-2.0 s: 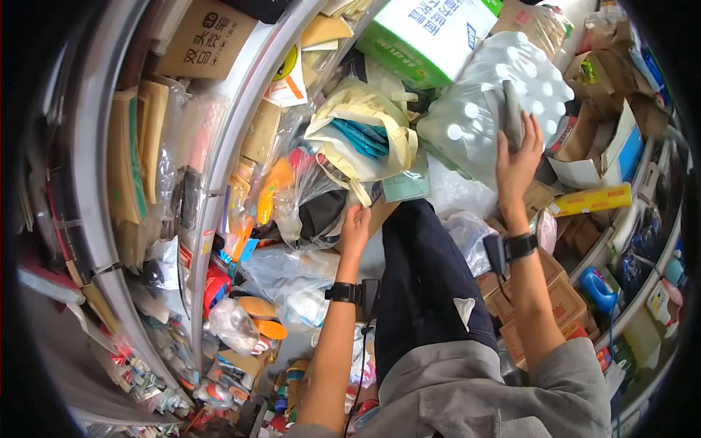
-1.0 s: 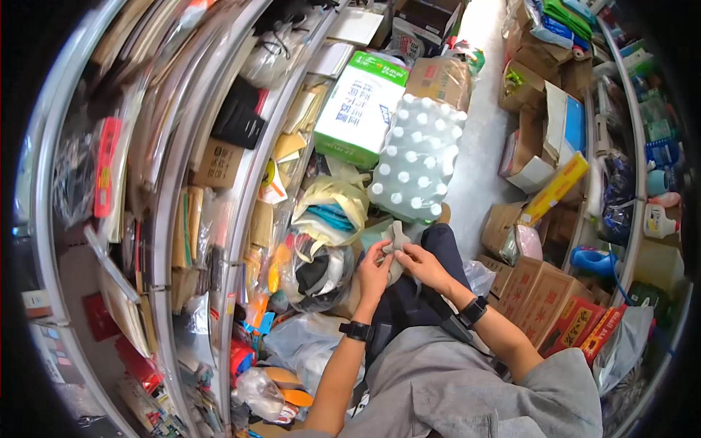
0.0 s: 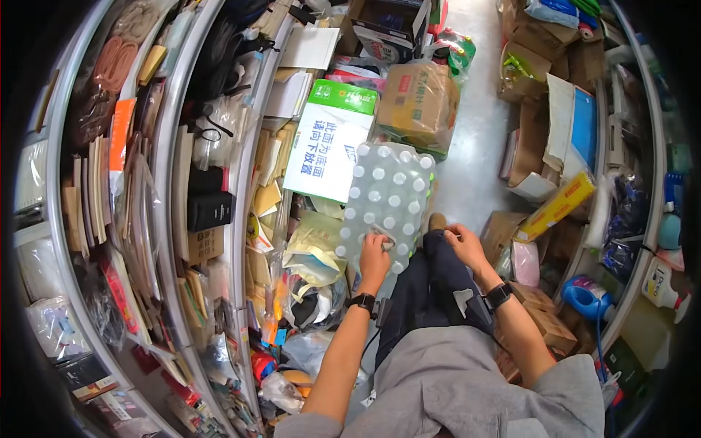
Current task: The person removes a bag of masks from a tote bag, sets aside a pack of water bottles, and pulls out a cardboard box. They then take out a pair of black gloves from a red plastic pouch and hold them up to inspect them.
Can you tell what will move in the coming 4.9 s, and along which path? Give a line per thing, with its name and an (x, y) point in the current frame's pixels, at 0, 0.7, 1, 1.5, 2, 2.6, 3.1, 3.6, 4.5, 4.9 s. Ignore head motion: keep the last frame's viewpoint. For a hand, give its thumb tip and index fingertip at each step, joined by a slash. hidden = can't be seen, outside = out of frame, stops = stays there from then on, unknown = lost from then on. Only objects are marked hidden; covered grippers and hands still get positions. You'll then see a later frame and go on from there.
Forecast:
small grey cloth: (386, 243) (375, 225) (391, 171) (327, 214) (327, 116) hidden hidden hidden hidden hidden
shrink-wrapped pack of water bottles: (387, 206) (387, 205) (376, 204) (381, 209) (380, 203) (388, 180) (390, 178) (389, 178) (388, 183) (387, 193)
left hand: (383, 251)/(385, 241) (377, 230)/(372, 221) (391, 176)/(386, 165) (313, 212)/(309, 215) (331, 117)/(328, 114) (349, 91)/(350, 83) (346, 90)/(346, 84) (344, 92)/(345, 85) (351, 94)/(354, 83) (342, 153)/(340, 156)
right hand: (447, 233)/(448, 229) (421, 205)/(423, 190) (393, 156)/(392, 141) (372, 151)/(376, 140) stops

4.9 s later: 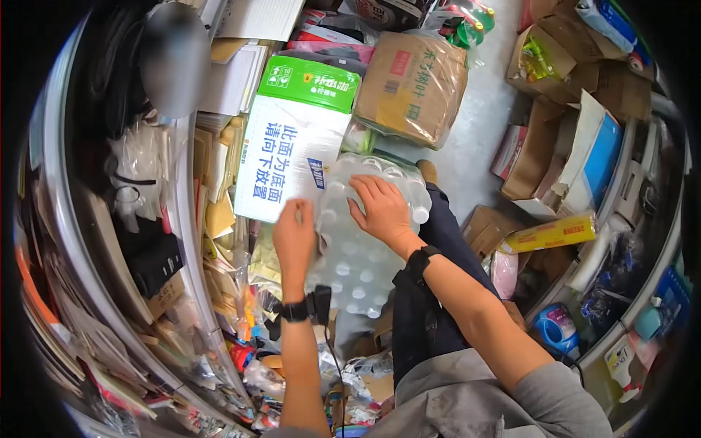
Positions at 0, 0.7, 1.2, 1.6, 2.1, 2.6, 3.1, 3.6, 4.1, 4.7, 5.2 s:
small grey cloth: hidden hidden hidden hidden hidden hidden hidden hidden (460, 197) (459, 81) (442, 89)
shrink-wrapped pack of water bottles: (367, 230) (362, 231) (366, 229) (367, 230) (367, 234) (361, 237) (362, 233) (372, 206) (362, 208) stops
plastic-wrapped brown cardboard box: (412, 89) (412, 89) (411, 83) (411, 92) (412, 86) (417, 83) (419, 83) (420, 79) (431, 74) (433, 70) (424, 81)
left hand: (309, 205)/(305, 204) (364, 255)/(332, 250) (364, 258)/(332, 249) (364, 257)/(333, 249) (363, 258)/(334, 251) (362, 262)/(332, 258) (364, 261)/(333, 255) (384, 184)/(370, 186) (466, 174)/(457, 172) (440, 41)/(432, 50) (427, 44)/(416, 65)
right hand: (356, 200)/(356, 181) (353, 202)/(351, 180) (432, 130)/(429, 105) (448, 53)/(447, 43) (434, 49)/(436, 55) (434, 58)/(439, 58) (432, 63)/(444, 67) (438, 71)/(441, 72) (499, 111)/(502, 122) (452, 39)/(456, 36) (449, 63)/(446, 62)

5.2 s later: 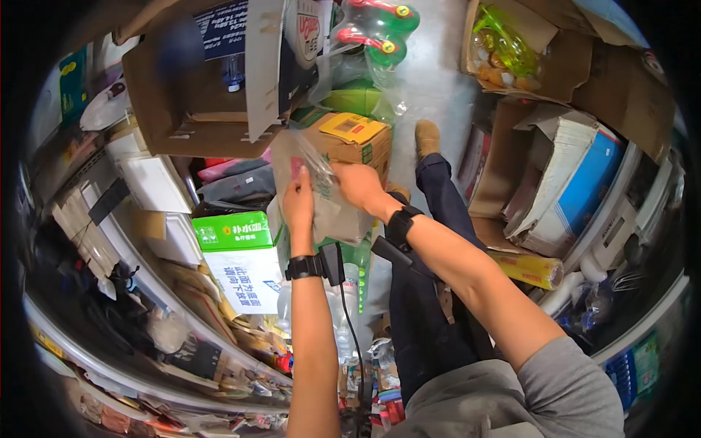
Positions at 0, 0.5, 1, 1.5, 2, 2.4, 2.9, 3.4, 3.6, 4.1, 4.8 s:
small grey cloth: (335, 221) (334, 227) (328, 245) (333, 244) (344, 247) (356, 248) (375, 249) (380, 245) (378, 245) (342, 256) (348, 264)
plastic-wrapped brown cardboard box: (331, 175) (335, 176) (350, 182) (351, 185) (353, 182) (350, 182) (340, 173) (334, 171) stops
left hand: (304, 169)/(307, 187) (303, 175)/(304, 192) (306, 211)/(306, 223) (315, 218)/(314, 226) (323, 217)/(328, 228) (328, 221)/(336, 235) (343, 223)/(354, 237) (347, 221)/(359, 233) (342, 227)/(354, 235) (328, 253)/(333, 241) (232, 229)/(227, 217)
right hand: (337, 180)/(335, 175) (353, 196)/(356, 193) (389, 219)/(390, 216) (409, 219)/(408, 225) (413, 200)/(425, 186) (387, 189)/(400, 168) (374, 162)/(385, 134) (362, 155)/(374, 123) (357, 157)/(373, 121) (335, 263)/(337, 246) (332, 246)/(343, 256)

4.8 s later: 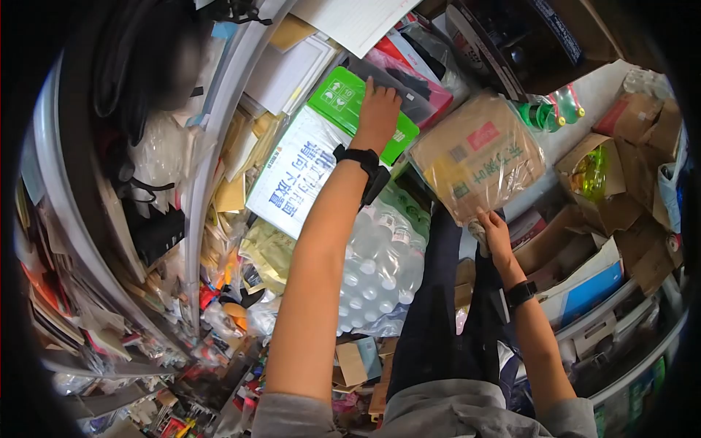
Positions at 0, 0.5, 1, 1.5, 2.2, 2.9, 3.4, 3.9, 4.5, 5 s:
small grey cloth: (478, 232) (497, 207) (494, 172) (496, 169) (505, 205) (512, 244) (516, 245) (520, 251) (528, 273) (525, 264)
frosted grey pouch: (400, 93) (400, 93) (400, 93) (399, 103) (497, 162) (500, 202) (504, 204) (510, 206) (516, 228) (512, 202)
red pouch with black gloves: (414, 81) (414, 81) (414, 81) (407, 97) (488, 135) (485, 184) (489, 186) (494, 188) (500, 207) (489, 175)
red and white pouch: (409, 57) (409, 57) (409, 57) (409, 57) (409, 57) (409, 57) (402, 66) (416, 66) (460, 149) (281, 198)
left hand: (387, 114)/(393, 100) (384, 111)/(384, 111) (396, 81)/(408, 64) (393, 92)/(399, 88) (469, 168)/(461, 146) (446, 97)/(441, 83) (413, 85)/(420, 76) (428, 97)/(433, 85) (441, 202)/(476, 178) (311, 222)/(315, 204)
right hand: (479, 208)/(477, 222) (501, 188)/(506, 197) (494, 169)/(501, 168) (495, 166)/(503, 168) (490, 200)/(490, 181) (506, 219)/(500, 211) (511, 221)/(504, 214) (518, 224)/(511, 217) (524, 243)/(521, 236) (522, 228)/(519, 219)

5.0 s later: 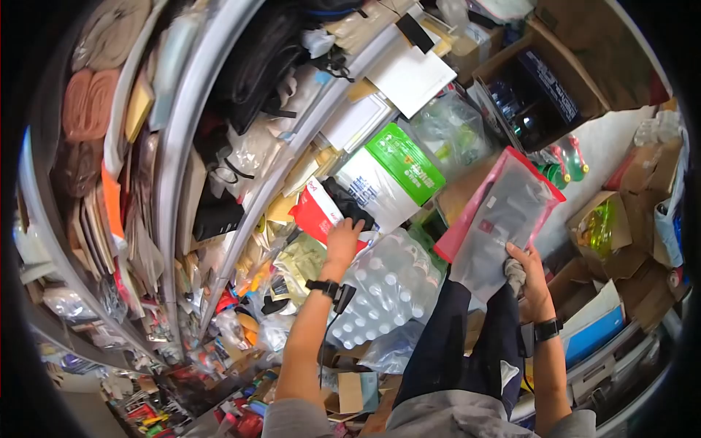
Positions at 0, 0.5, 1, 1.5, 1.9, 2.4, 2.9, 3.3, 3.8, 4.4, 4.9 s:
small grey cloth: (514, 274) (485, 279) (462, 312) (523, 280) (501, 342) (486, 384) (554, 310) (620, 262) (534, 287) (412, 380) (444, 367)
frosted grey pouch: (503, 224) (461, 224) (411, 263) (434, 367) (460, 388) (291, 398) (314, 317) (341, 322) (368, 314) (350, 344) (350, 344)
red pouch with black gloves: (487, 206) (445, 196) (431, 209) (371, 340) (542, 271) (369, 248) (501, 236) (557, 179) (452, 252) (284, 330) (353, 255)
red and white pouch: (331, 214) (326, 223) (328, 236) stops
left hand: (353, 234)/(358, 221) (374, 236)/(373, 220) (399, 310)/(346, 267) outside (470, 426)/(373, 388) (410, 392)/(335, 303) (313, 315)/(327, 277) (320, 314)/(333, 282) (345, 324)/(351, 319) (427, 391)/(431, 331) (420, 383)/(423, 353)
right hand: (510, 244)/(509, 240) (475, 241)/(476, 231) (449, 261)/(443, 249) (489, 237)/(457, 244) (507, 301)/(502, 258) (453, 374)/(452, 333) (560, 247)/(539, 253) (634, 192)/(625, 208) (517, 246)/(516, 260) (375, 335)/(376, 354) (519, 283)/(462, 264)

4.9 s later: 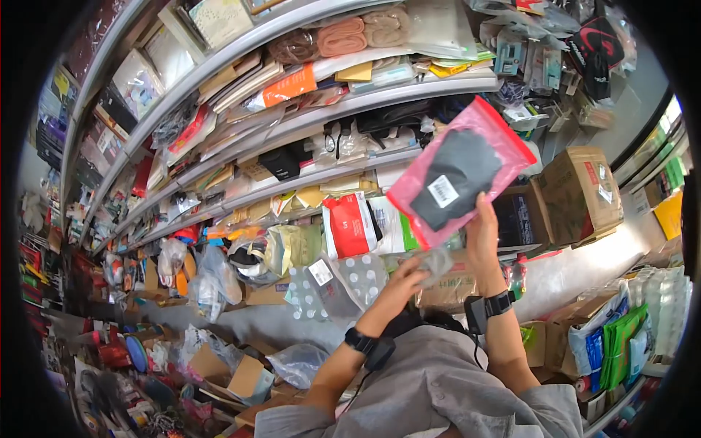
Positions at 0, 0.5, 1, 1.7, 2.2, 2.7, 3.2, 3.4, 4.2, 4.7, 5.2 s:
small grey cloth: (436, 264) (451, 239) (445, 225) (409, 201) (390, 266) (400, 277) (404, 239) (421, 254) (447, 260) (426, 277) (410, 273)
red pouch with black gloves: (460, 172) (438, 212) (424, 222) (426, 228) (417, 229) (393, 251) (417, 265) (423, 259) (443, 259) (464, 244) (432, 242)
left hand: (422, 268)/(425, 258) (437, 259)/(450, 234) (428, 237)/(441, 217) (403, 216)/(401, 196) (390, 270)/(387, 256) (407, 280)/(396, 264) (401, 251)/(394, 227) (410, 268)/(414, 250) (437, 271)/(442, 250) (427, 287)/(420, 270) (417, 274)/(410, 261)
right hand: (483, 195)/(472, 190) (461, 217)/(452, 208) (450, 225)/(442, 215) (451, 230)/(442, 223) (443, 230)/(433, 223) (402, 258)/(396, 246) (431, 260)/(419, 264) (439, 252)/(426, 253) (461, 254)/(449, 254) (482, 235)/(472, 234) (451, 248)/(443, 245)

